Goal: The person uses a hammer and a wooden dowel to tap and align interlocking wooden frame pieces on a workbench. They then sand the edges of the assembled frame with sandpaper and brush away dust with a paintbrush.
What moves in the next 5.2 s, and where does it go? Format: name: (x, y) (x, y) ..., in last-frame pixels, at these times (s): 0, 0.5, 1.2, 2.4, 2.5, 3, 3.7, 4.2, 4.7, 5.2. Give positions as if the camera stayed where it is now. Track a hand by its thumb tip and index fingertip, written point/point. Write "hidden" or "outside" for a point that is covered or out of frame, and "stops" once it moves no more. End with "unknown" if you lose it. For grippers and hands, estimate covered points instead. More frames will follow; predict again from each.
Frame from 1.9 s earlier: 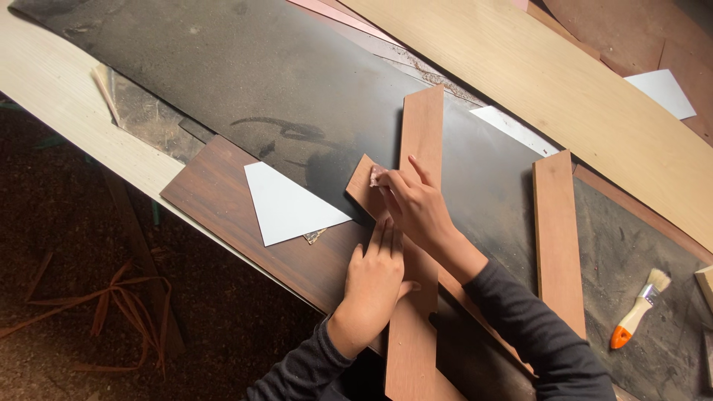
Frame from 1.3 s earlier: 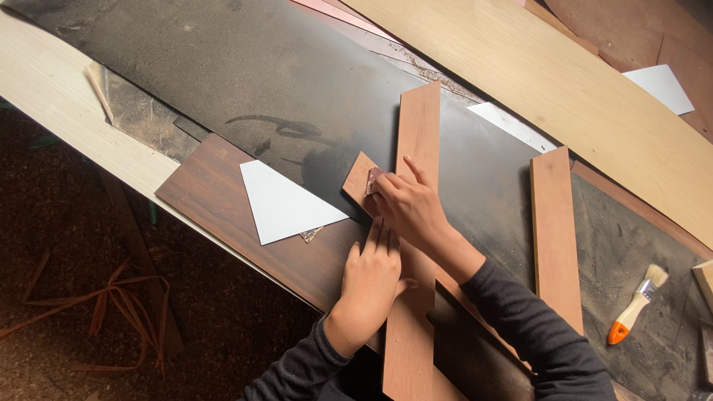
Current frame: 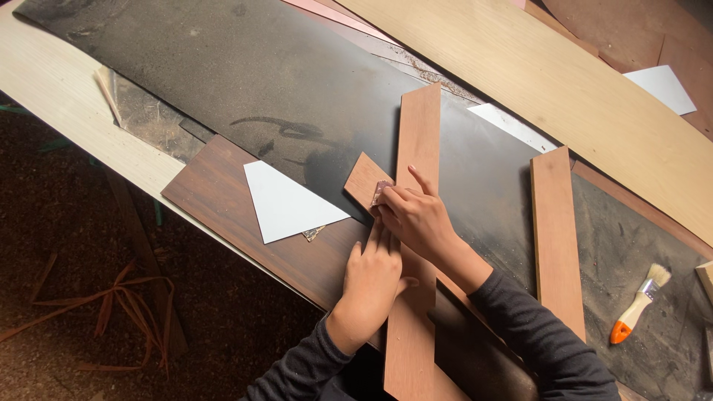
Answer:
small maroon sandpaper piece: (381, 193) (369, 182) (380, 171) (479, 260) (496, 275) (563, 315) (594, 349) (631, 376) (685, 388) (697, 393)
left hand: (413, 285)/(389, 230) (414, 284)/(389, 235) (417, 284)/(396, 221) (421, 282)/(414, 223) (424, 285)/(419, 226) (437, 283)/(427, 227) outside/(588, 357) (583, 391)/(620, 378) (653, 387)/(685, 388) (665, 377)/(680, 378)
right hand: (382, 208)/(386, 204) (377, 196)/(376, 192) (388, 186)/(387, 182) (492, 278)/(492, 273) (505, 289)/(505, 281) (569, 334)/(577, 328) (591, 372)/(603, 367) outside/(635, 394) outside outside

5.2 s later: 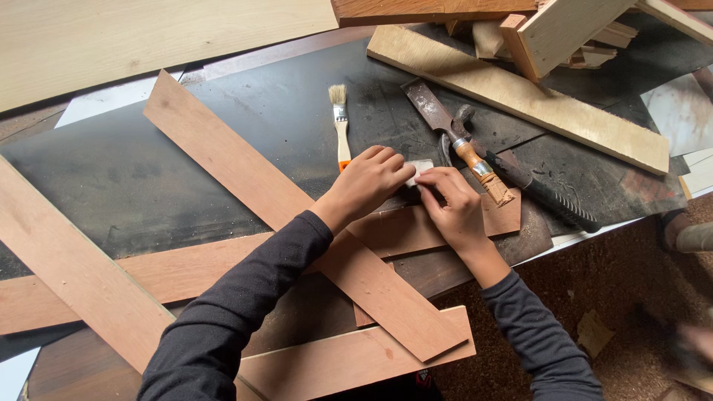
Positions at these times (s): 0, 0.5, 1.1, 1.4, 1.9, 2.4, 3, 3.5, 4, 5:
small maroon sandpaper piece: (418, 172) (400, 154) (404, 143) (410, 152) (406, 168) (391, 160) (368, 131) stops
wooden-handled chisel: (458, 141) (458, 141) (458, 141) (458, 141) (417, 151) (400, 140) (388, 138) stops
black claw hammer: (511, 173) (511, 173) (511, 173) (511, 173) (511, 173) (511, 173) (511, 173) (504, 162) (482, 146) (475, 142)
left hand: (400, 179)/(404, 171) (390, 146)/(388, 120) (402, 185)/(404, 146) (401, 166)/(404, 144) (411, 162)/(401, 147) (378, 160)/(383, 137) (383, 157)/(396, 127) (381, 165)/(403, 132) (387, 180)/(401, 135) (389, 202)/(397, 139)
right hand: (422, 185)/(421, 176) (414, 169)/(416, 145) (400, 194)/(415, 153) (428, 187)/(448, 141) (429, 184)/(441, 169) (409, 172)/(419, 154) (409, 166)/(418, 142) (499, 169)/(509, 157) (470, 149)/(484, 140) (471, 151)/(480, 136)

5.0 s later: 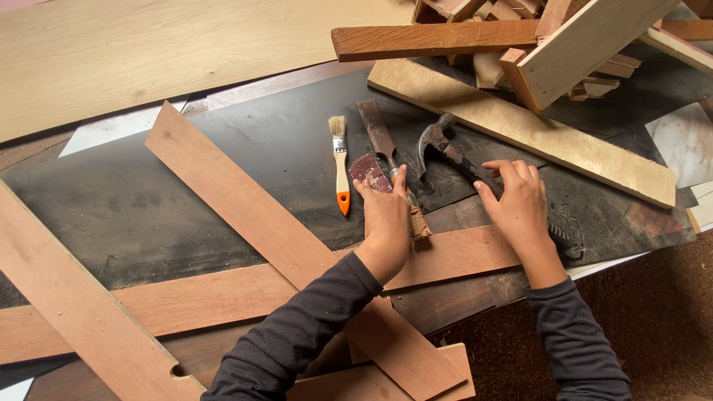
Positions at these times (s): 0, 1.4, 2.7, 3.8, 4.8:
small maroon sandpaper piece: (369, 174) hidden hidden (303, 257) (303, 257)
paintbrush with orange-tipped handle: (341, 164) (341, 164) (269, 226) (55, 309) (28, 288)
left hand: (390, 234)/(400, 171) (350, 243)/(337, 198) (290, 300)/(260, 257) (175, 359)/(122, 345) (198, 340)/(141, 329)
right hand: (477, 185)/(487, 170) (337, 190)/(352, 170) (288, 223)/(293, 216) (30, 299)/(33, 284) outside

